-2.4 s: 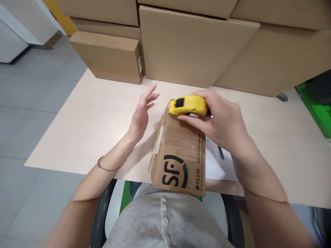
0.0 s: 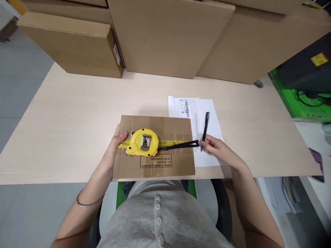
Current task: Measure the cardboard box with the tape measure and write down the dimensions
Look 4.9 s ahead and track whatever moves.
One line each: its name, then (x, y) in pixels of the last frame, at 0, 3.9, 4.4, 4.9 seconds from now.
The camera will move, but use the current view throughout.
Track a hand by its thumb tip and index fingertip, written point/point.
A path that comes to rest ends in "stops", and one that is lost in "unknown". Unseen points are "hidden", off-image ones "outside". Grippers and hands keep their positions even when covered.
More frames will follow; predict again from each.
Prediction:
black pen: (205, 130) (221, 157) (202, 129) (191, 133)
right hand: (198, 142)/(202, 147) (188, 155)/(202, 161) (200, 135)/(204, 146) (141, 147)/(149, 124)

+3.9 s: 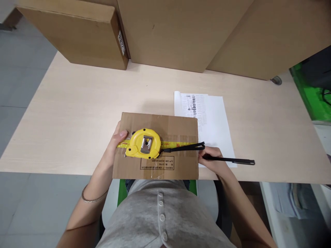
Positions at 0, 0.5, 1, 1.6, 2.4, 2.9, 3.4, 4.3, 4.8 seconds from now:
small SF Express cardboard box: hidden (159, 147) (154, 150) (156, 150) (158, 145) (159, 152) (157, 145) (153, 126) (155, 140)
yellow tape measure: (144, 144) (144, 144) (142, 141) (127, 138) (218, 140) (130, 137) (215, 116) (235, 160) (94, 118)
black pen: (229, 160) (209, 128) (200, 134) stops
right hand: (192, 155)/(206, 162) (206, 134)/(209, 145) (144, 146)/(153, 121) (128, 147)/(121, 137) (210, 149)/(214, 134) (134, 146)/(128, 131) (194, 117)/(203, 118) (217, 164)/(230, 161) (99, 134)/(77, 113)

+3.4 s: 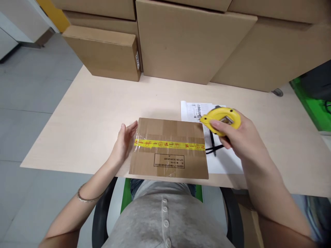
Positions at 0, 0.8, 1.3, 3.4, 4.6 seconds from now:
small SF Express cardboard box: (168, 147) (167, 128) (166, 142) (169, 127) hidden
yellow tape measure: (222, 121) (242, 159) (133, 117) (246, 116) (166, 104)
right hand: (203, 122)/(211, 123) (226, 163)/(238, 161) (129, 131)/(115, 114) (227, 118)/(229, 108) (158, 117)/(153, 94)

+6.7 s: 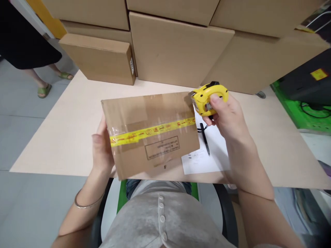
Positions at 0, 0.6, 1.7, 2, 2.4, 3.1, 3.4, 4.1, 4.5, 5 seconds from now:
small SF Express cardboard box: (153, 134) (167, 143) (166, 138) stops
yellow tape measure: (210, 99) (181, 135) (176, 132) stops
black pen: (205, 139) hidden (229, 172) (224, 167) (225, 167) (226, 166) stops
right hand: (210, 93)/(202, 98) (176, 129)/(187, 124) (195, 164)/(204, 167) (194, 164)/(205, 170) (194, 164)/(205, 170) (196, 163)/(206, 170) stops

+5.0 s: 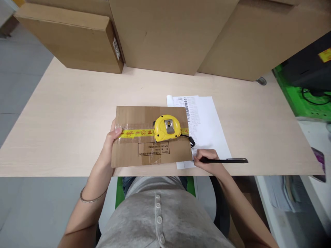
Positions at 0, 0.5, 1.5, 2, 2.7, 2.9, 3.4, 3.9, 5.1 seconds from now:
small SF Express cardboard box: (152, 136) (151, 137) (148, 137) (145, 143) (151, 134) (150, 135) (151, 142) (152, 128) (154, 138)
yellow tape measure: (168, 128) (168, 128) (165, 132) (122, 127) (206, 122) (205, 122) (128, 126) (215, 130) (107, 119)
black pen: (223, 161) (222, 150) (187, 121) stops
right hand: (191, 158)/(203, 164) (193, 150)/(205, 159) (161, 143)/(164, 121) (120, 137)/(116, 121) (201, 131)/(199, 117) (196, 131)/(200, 124) (128, 134)/(135, 120) (201, 131)/(207, 131) (105, 132)/(89, 111)

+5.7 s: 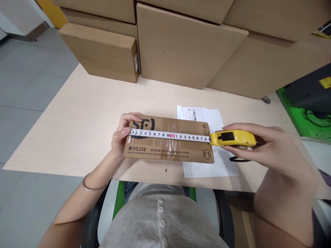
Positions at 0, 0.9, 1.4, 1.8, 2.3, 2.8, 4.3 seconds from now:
small SF Express cardboard box: (169, 139) (169, 140) (170, 140) (165, 137) (169, 144) stops
yellow tape measure: (234, 138) (220, 142) (241, 140) (258, 134) (193, 96) (171, 102) (176, 105)
left hand: (128, 128)/(136, 124) (127, 128)/(136, 122) (117, 125)/(135, 107) unknown
right hand: (225, 145)/(222, 132) (208, 149)/(207, 139) (219, 143)/(233, 128) (259, 133)/(239, 124) (193, 89)/(182, 93) (160, 113)/(161, 100) (166, 115)/(173, 102)

